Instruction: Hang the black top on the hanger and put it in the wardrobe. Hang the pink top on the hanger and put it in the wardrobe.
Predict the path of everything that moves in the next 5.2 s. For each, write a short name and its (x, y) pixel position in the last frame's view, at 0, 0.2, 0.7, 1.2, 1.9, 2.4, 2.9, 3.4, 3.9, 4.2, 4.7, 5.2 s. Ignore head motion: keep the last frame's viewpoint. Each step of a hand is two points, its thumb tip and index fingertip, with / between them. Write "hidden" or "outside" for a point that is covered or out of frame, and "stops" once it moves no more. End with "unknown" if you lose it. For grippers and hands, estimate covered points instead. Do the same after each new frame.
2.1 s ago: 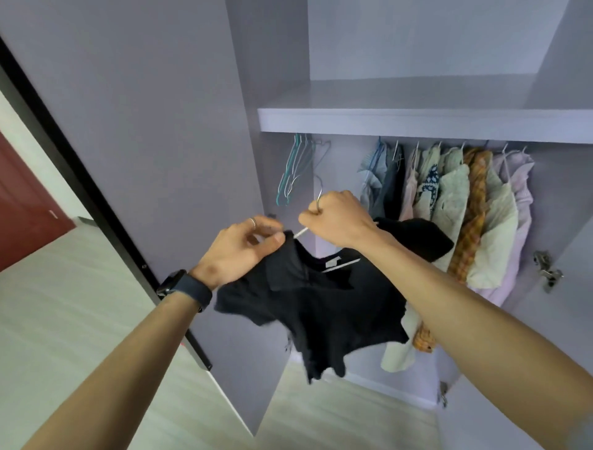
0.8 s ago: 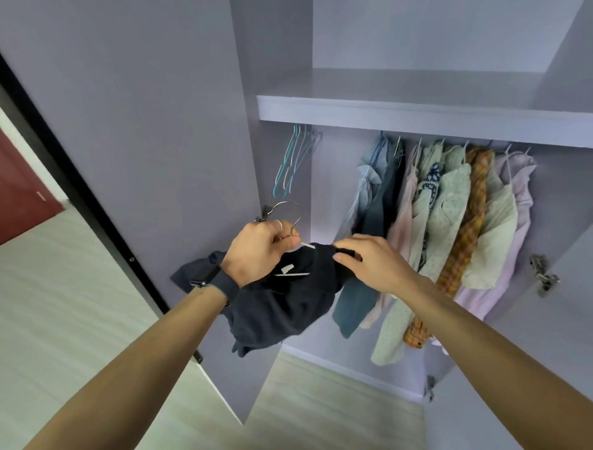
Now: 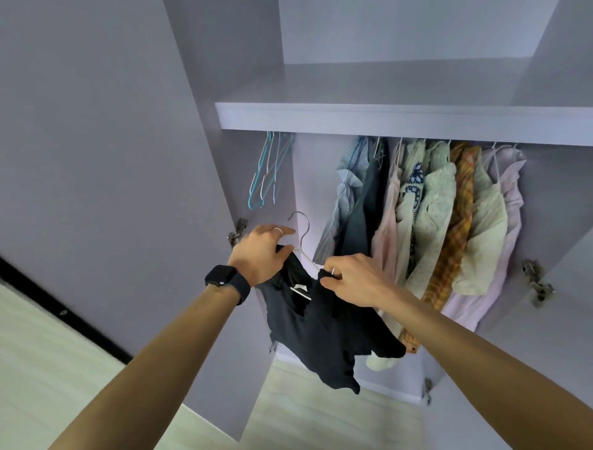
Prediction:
black top: (320, 329) (315, 308) (288, 236) (327, 220) (322, 202) (330, 188) stops
white wire hanger: (303, 260) (297, 236) (301, 179) (329, 155) (330, 145) (311, 134) hidden hidden hidden hidden hidden hidden
left hand: (290, 244)/(292, 230) (272, 216)/(276, 192) (270, 145)/(268, 110) (277, 144)/(268, 113) (276, 146)/(268, 113) (303, 197)/(305, 159) (413, 355)/(435, 322) outside outside outside outside outside
right hand: (322, 277)/(325, 274) (308, 260)/(317, 267) (297, 199)/(297, 202) (333, 171)/(337, 173) (326, 171)/(345, 163) (336, 187)/(341, 180) (485, 442)/(490, 423) outside unknown

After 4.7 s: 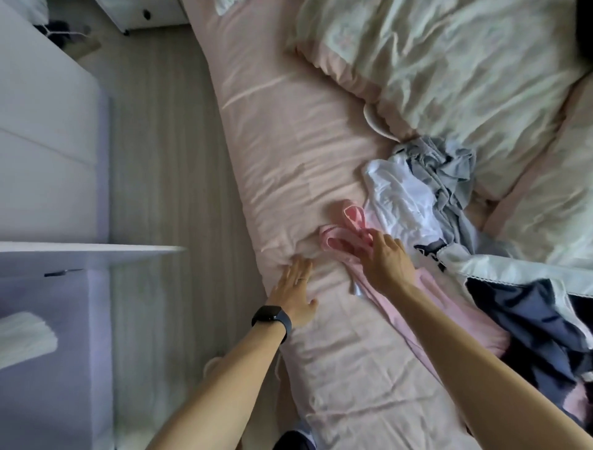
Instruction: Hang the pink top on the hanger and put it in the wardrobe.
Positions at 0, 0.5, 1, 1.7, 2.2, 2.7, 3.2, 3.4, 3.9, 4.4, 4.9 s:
pink sleeveless top: (408, 292) outside hidden hidden hidden hidden hidden hidden hidden hidden hidden
left hand: (314, 295)/(308, 257) (288, 287)/(275, 235) unknown
right hand: (358, 250)/(367, 234) (388, 309)/(380, 281) unknown

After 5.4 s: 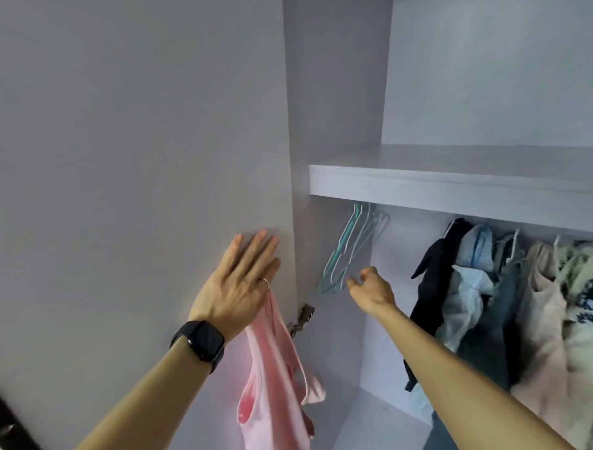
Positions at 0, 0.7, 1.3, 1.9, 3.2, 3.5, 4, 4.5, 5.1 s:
pink sleeveless top: (273, 380) (267, 378) outside outside outside outside outside outside outside
light blue hanger: (361, 246) (376, 236) (416, 424) outside hidden outside outside outside outside
left hand: (262, 289)/(271, 257) (267, 281)/(277, 251) (309, 412)/(352, 375) outside outside (407, 433)/(409, 445) (279, 353)/(277, 354) (287, 390)/(275, 389) outside
right hand: (349, 276)/(362, 272) (381, 243)/(384, 255) outside outside unknown

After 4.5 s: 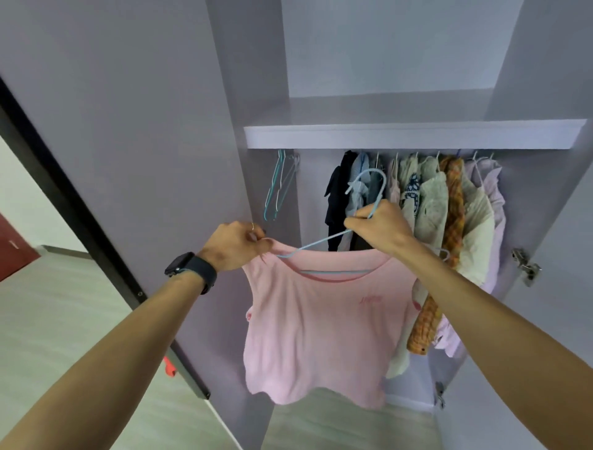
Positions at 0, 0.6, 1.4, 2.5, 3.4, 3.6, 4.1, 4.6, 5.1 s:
pink sleeveless top: (324, 325) (346, 344) (327, 344) (348, 326) (308, 303) (299, 295) (301, 255) (315, 251) (325, 262)
light blue hanger: (347, 246) (345, 264) (354, 256) (345, 256) (296, 212) (299, 209) (318, 177) (326, 180) (321, 181)
left hand: (270, 243)/(264, 247) (298, 257)/(294, 259) (324, 247)/(328, 251) (343, 239)/(337, 250) (260, 218)/(264, 197) (259, 214)/(260, 192) (256, 214)/(256, 194) (257, 218)/(253, 196) (306, 230)/(306, 212)
right hand: (349, 222)/(369, 233) (348, 241)/(370, 244) (385, 263)/(384, 274) (401, 277)/(396, 273) (300, 235)/(299, 243) (302, 223)/(302, 231) (316, 184)/(315, 193) (318, 198)/(333, 194) (353, 216)/(356, 206)

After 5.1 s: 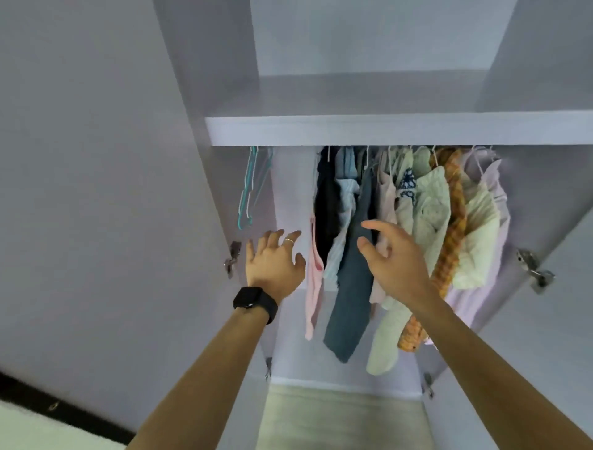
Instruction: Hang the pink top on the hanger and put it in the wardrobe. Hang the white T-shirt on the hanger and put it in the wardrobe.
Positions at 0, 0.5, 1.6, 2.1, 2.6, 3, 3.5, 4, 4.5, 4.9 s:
white T-shirt with cat print: hidden outside outside outside hidden hidden outside outside (509, 432) (466, 400)
left hand: (299, 254)/(297, 228) (456, 429)/(474, 409) outside outside unknown
right hand: (361, 240)/(362, 225) outside unknown

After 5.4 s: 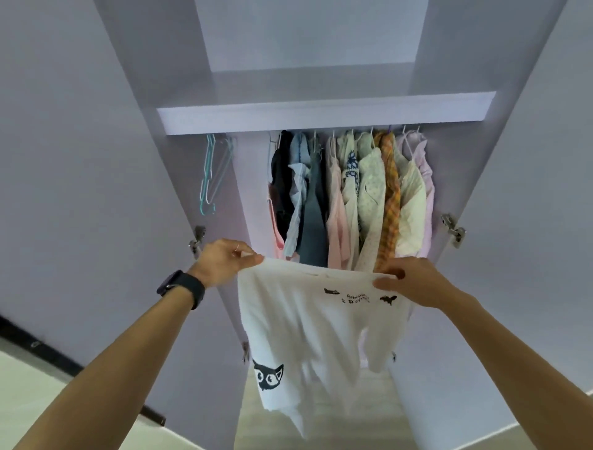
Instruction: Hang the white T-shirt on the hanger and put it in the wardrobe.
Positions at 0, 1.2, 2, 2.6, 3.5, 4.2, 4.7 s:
white T-shirt with cat print: (315, 329) (244, 285) (179, 268) (178, 280) (218, 310) (283, 388) (268, 374)
white wire hanger: (213, 174) (213, 174) (209, 170) (207, 170) (259, 225) (304, 292) (328, 296)
left hand: (264, 257)/(257, 261) (178, 229)/(177, 223) (144, 202)/(153, 173) (148, 202)/(152, 174) (222, 240)/(223, 231) (256, 305)/(261, 305) (272, 301)/(273, 293)
right hand: (373, 282)/(380, 284) (280, 223)/(277, 226) (204, 186)/(211, 193) (206, 178)/(207, 187) (311, 247)/(316, 271) (346, 326)/(326, 322) (344, 264)/(340, 286)

